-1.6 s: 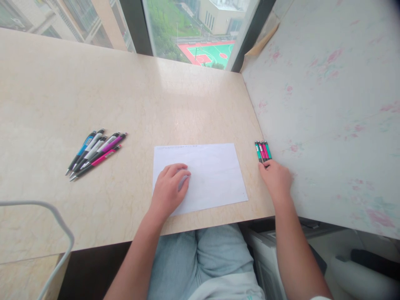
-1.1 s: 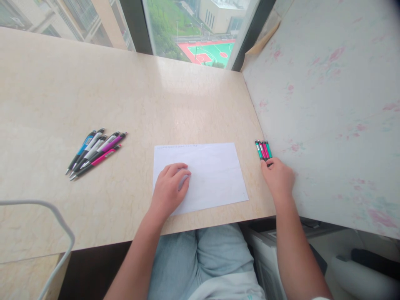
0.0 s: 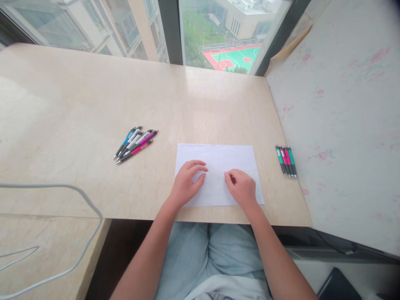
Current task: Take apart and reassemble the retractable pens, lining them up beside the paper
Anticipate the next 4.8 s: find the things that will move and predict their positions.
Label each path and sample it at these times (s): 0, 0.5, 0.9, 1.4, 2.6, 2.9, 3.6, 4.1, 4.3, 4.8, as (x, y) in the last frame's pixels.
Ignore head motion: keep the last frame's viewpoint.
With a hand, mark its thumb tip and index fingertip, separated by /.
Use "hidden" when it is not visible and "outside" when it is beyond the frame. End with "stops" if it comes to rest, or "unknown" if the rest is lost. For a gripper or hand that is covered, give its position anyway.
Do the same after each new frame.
pink pen barrel with black clip: (140, 148) (140, 148) (148, 159) (161, 159) (201, 168) (203, 171) (207, 173) (204, 173) (204, 172) (211, 176)
black pen grip with silver tip: (124, 159) hidden hidden hidden (219, 177) (221, 177) (226, 177) (223, 177) (224, 177) (232, 175)
left hand: (203, 175)/(208, 173) (139, 159)/(137, 149) (143, 162)/(143, 157) (159, 166)/(161, 161) (209, 172)/(207, 170) (213, 176)/(210, 174) (211, 174)/(212, 172) (209, 172)/(208, 172) (208, 172)/(208, 171) (216, 181)/(215, 176)
right hand: (228, 174)/(228, 181) (228, 175)/(228, 181) (228, 175)/(228, 181) (228, 174)/(227, 181) (230, 176)/(228, 187) (230, 176)/(228, 189) (236, 174)/(235, 190) (234, 177)/(231, 187) (233, 175)/(234, 190) (240, 169)/(238, 186)

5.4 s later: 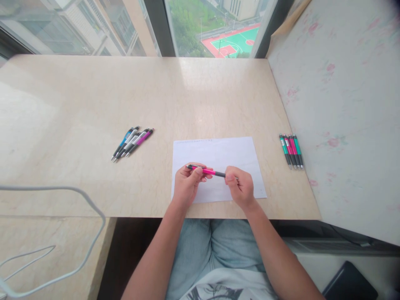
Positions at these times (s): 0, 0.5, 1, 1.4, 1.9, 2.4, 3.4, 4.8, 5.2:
black pen grip with silver tip: (221, 174) (222, 167) (225, 170) (226, 170) (222, 169) stops
right hand: (229, 174)/(230, 187) (231, 171)/(227, 174) (231, 166)/(232, 179) (234, 166)/(232, 179) (228, 169)/(227, 172) (229, 168)/(227, 178) (230, 167)/(228, 167) (227, 170)/(224, 168) (229, 168)/(225, 176)

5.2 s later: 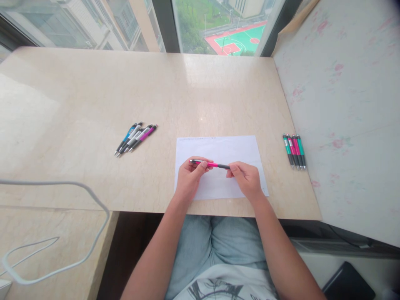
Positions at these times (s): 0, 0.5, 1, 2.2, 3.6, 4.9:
pink pen barrel with black clip: (204, 163) (204, 163) (204, 163) (200, 160) (186, 159) (191, 158)
black pen grip with silver tip: (224, 167) (226, 166) (227, 165) (229, 163) (237, 155) (233, 144)
thin ink refill: hidden hidden hidden (216, 162) (209, 155) (212, 155)
left hand: (207, 163)/(208, 163) (207, 162)/(206, 162) (206, 161)/(206, 161) (201, 159)/(201, 160) (186, 161)/(187, 158) (190, 159)/(191, 157)
right hand: (232, 166)/(227, 174) (230, 169)/(228, 159) (230, 168)/(230, 157) (236, 166)/(235, 163) (244, 158)/(250, 151) (240, 149)/(241, 144)

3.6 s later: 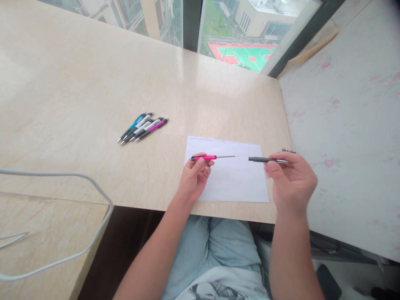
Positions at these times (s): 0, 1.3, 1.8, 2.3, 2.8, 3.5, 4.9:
black pen grip with silver tip: (262, 160) (247, 150) (251, 148) stops
thin ink refill: (227, 157) (230, 157) (230, 168) (230, 164) (227, 160) (229, 167) (240, 152)
tiny metal spring: hidden hidden (236, 170) (239, 166) (242, 154) (240, 151) hidden
left hand: (205, 159)/(203, 156) (208, 157)/(206, 156) (215, 161)/(216, 158) (215, 159)/(214, 158) (212, 158)/(210, 155) (218, 162)/(218, 159) (215, 160)/(215, 158)
right hand: (267, 163)/(272, 158) (253, 155)/(252, 151) (238, 172)/(234, 172) (243, 170)/(238, 171) (244, 156)/(243, 157) (233, 171)/(228, 173) (238, 171)/(234, 169)

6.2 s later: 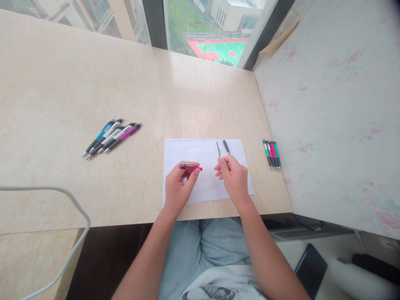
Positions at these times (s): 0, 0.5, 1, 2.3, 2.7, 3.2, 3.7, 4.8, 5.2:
pink pen barrel with black clip: (191, 167) (191, 167) (192, 164) (210, 153) stops
small white pen plunger: (219, 159) (219, 147) (213, 147) stops
left hand: (199, 171)/(199, 167) (199, 171)/(199, 167) (199, 169)/(198, 159) (201, 176)/(203, 169) (196, 177)/(199, 171) (191, 175)/(195, 173) (191, 176)/(194, 173) (191, 176)/(195, 174) (194, 174)/(196, 171)
right hand: (221, 160)/(218, 165) (222, 150)/(217, 149) (230, 170)/(223, 168) (218, 159)/(217, 165) (234, 169)/(232, 175) (229, 171)/(226, 177) (230, 172)/(227, 178) (229, 171)/(226, 177) (200, 161)/(208, 160)

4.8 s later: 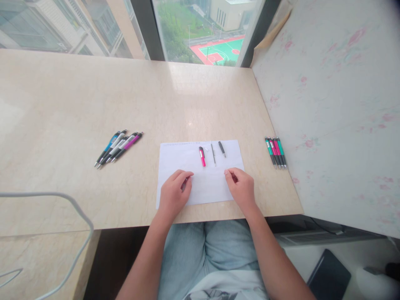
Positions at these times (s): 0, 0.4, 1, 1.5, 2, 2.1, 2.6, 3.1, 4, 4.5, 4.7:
pink pen barrel with black clip: (202, 157) (202, 157) (193, 160) (177, 165) (179, 166) (177, 165) (178, 166) (178, 167) stops
small white pen plunger: (208, 149) (208, 149) (208, 149) (208, 149) (204, 151) (204, 151) (200, 153) (189, 167) (186, 170) (189, 171) (185, 171)
left hand: (190, 179)/(194, 177) (192, 177)/(195, 174) (198, 161)/(199, 164) (183, 165)/(185, 164) (187, 167)/(188, 165) (183, 166)/(185, 164) (182, 165)/(182, 166) (186, 166)/(189, 166) (189, 167)/(191, 166) stops
right hand: (228, 172)/(225, 178) (198, 164)/(207, 162) (204, 166)/(202, 165) (212, 157)/(209, 154) (211, 151)/(209, 153) (211, 151)/(209, 154) (206, 153)/(204, 155) (202, 167)/(199, 166) (204, 169)/(197, 172) (200, 170)/(200, 170) (199, 170)/(196, 171)

